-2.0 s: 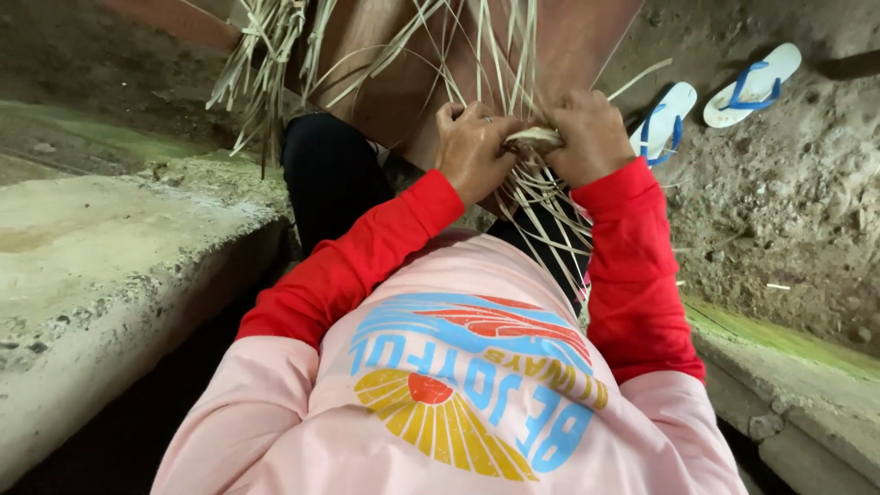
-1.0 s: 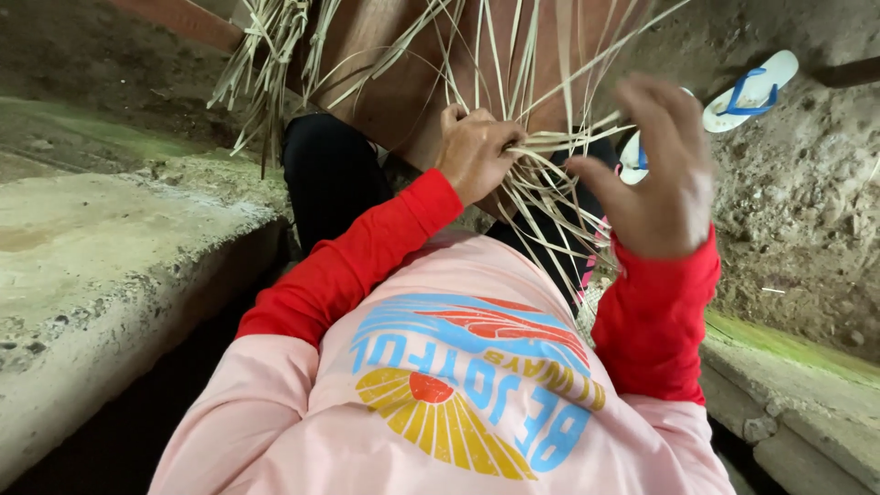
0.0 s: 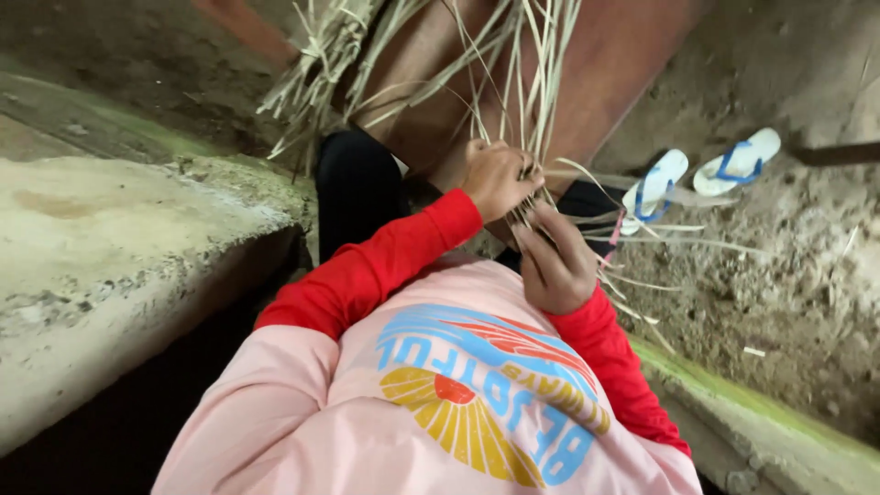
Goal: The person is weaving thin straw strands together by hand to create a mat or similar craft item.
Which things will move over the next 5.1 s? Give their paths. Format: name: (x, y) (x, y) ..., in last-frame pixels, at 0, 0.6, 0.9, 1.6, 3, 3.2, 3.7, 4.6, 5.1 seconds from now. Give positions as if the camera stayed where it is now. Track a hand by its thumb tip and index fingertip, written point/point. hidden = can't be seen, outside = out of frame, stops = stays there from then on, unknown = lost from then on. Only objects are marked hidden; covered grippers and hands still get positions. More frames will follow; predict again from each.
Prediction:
partly woven straw piece: (529, 199) (511, 182) (514, 169) (504, 174) (527, 165) stops
bundle of loose straw strands: (333, 55) (333, 55) (333, 55) outside outside outside outside outside outside
left hand: (540, 177)/(524, 181) (551, 1)/outside outside (373, 65)/(365, 54) (256, 71)/(268, 47) (259, 84)/(267, 58) (283, 129)/(289, 100) (294, 156)/(307, 136) (298, 161)/(300, 152)
right hand: (528, 238)/(524, 219) (507, 222)/(533, 180) (508, 221)/(544, 172) (502, 222)/(541, 171) outside (442, 30)/(429, 25) outside (461, 57)/(449, 58) (447, 74)/(453, 78)

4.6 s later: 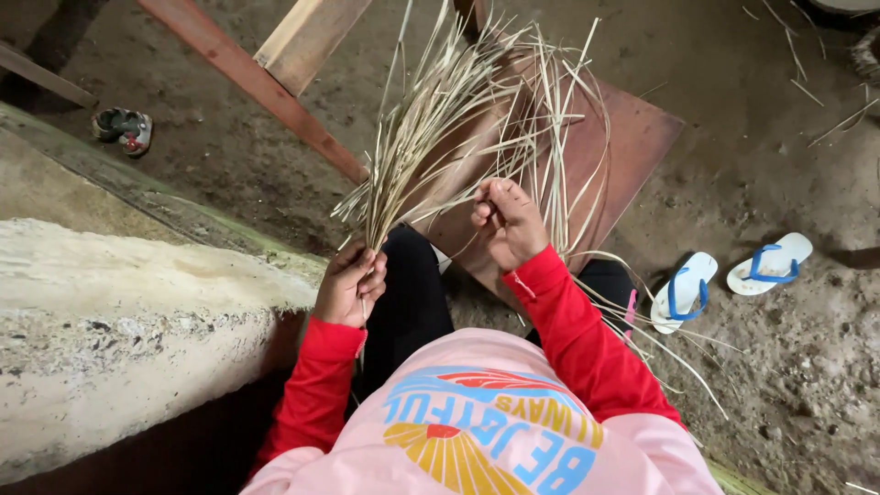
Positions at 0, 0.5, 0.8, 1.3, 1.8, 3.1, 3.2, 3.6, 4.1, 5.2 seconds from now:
bundle of loose straw strands: (415, 138) (406, 148) (402, 162) (425, 161) (421, 168) (390, 215) (390, 220) (386, 136) (433, 157) (433, 157)
pair of thin straw strands: (474, 193) (468, 198) (467, 195) (509, 178) (608, 145) (654, 95) (652, 123) (671, 134) (611, 154) (534, 204)
left hand: (369, 253)/(380, 238) (371, 256)/(374, 250) (371, 261)/(378, 249) (382, 268)/(383, 247) (380, 269)/(382, 248) (355, 334)/(353, 316) (355, 339)/(354, 322) (363, 220)/(360, 190) (482, 189)/(497, 188) (525, 218)/(532, 232)
right hand: (495, 182)/(486, 183) (484, 194)/(489, 196) (488, 189)/(489, 184) (527, 162)/(521, 161) (610, 138)/(610, 131) (699, 56)/(696, 54) (687, 65)/(686, 59) (689, 91)/(688, 84) (621, 138)/(628, 140) (560, 195)/(555, 188)

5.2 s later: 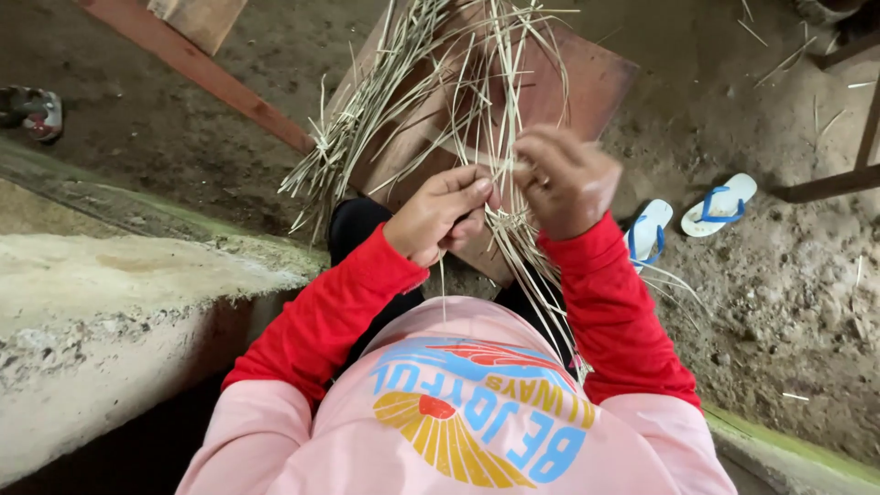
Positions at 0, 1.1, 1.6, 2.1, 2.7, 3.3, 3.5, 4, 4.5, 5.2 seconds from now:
pair of thin straw strands: (495, 165) (496, 231) (676, 200) (637, 185) (622, 178) (538, 200) (635, 177) (510, 217) (525, 179) (524, 220)
left hand: (487, 181)/(495, 196) (488, 229)/(495, 209) (338, 151)/(344, 148) (549, 237)/(555, 216) (499, 182)/(507, 196) (517, 208)/(521, 222) (488, 222)/(494, 233) (494, 213)/(497, 204) (451, 158)/(447, 165) (511, 209)/(512, 205)
right hand: (522, 153)/(517, 145) (517, 227)/(521, 230) (673, 179)/(659, 189) (656, 147)/(643, 152) (760, 187)/(730, 210) (579, 183)/(574, 176) (763, 135)/(737, 130) (521, 232)/(517, 221) (557, 233)/(538, 232) (539, 226)/(531, 233)

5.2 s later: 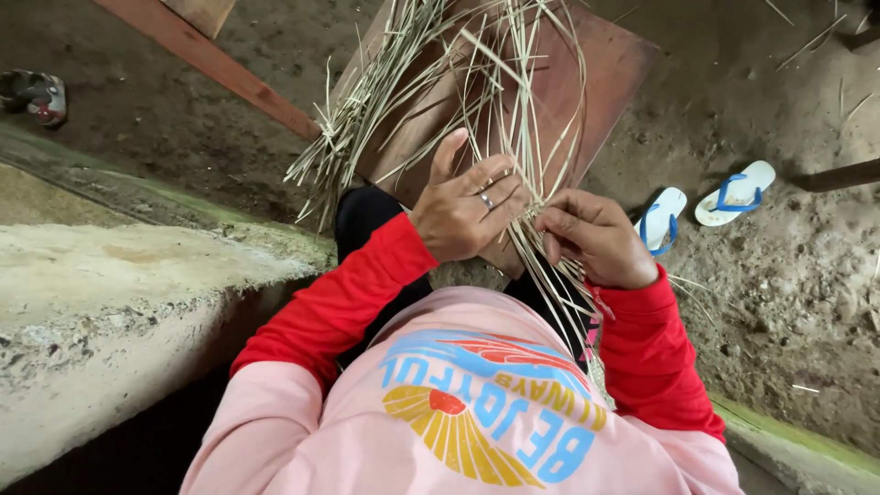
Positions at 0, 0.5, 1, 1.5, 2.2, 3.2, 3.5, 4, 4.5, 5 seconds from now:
pair of thin straw strands: (536, 206) (671, 198) (662, 178) (639, 216) (487, 236) (495, 240) (494, 230) (518, 240) (501, 251) (526, 241)
left hand: (522, 195)/(524, 191) (378, 119)/(393, 111) (565, 263)/(570, 269) (445, 195)/(454, 188) (483, 249)/(491, 246) (496, 235)/(485, 226) (480, 227)/(453, 233) (519, 246)/(515, 241) (492, 257)/(484, 257) (484, 232)/(476, 206)
right hand: (552, 213)/(543, 220) (697, 169)/(691, 192) (660, 162)/(650, 163) (848, 194)/(841, 188) (494, 254)/(487, 231) (516, 254)/(521, 253) (521, 244)/(531, 238) (517, 252)/(520, 251) (506, 264)/(509, 257) (528, 248)/(524, 243)

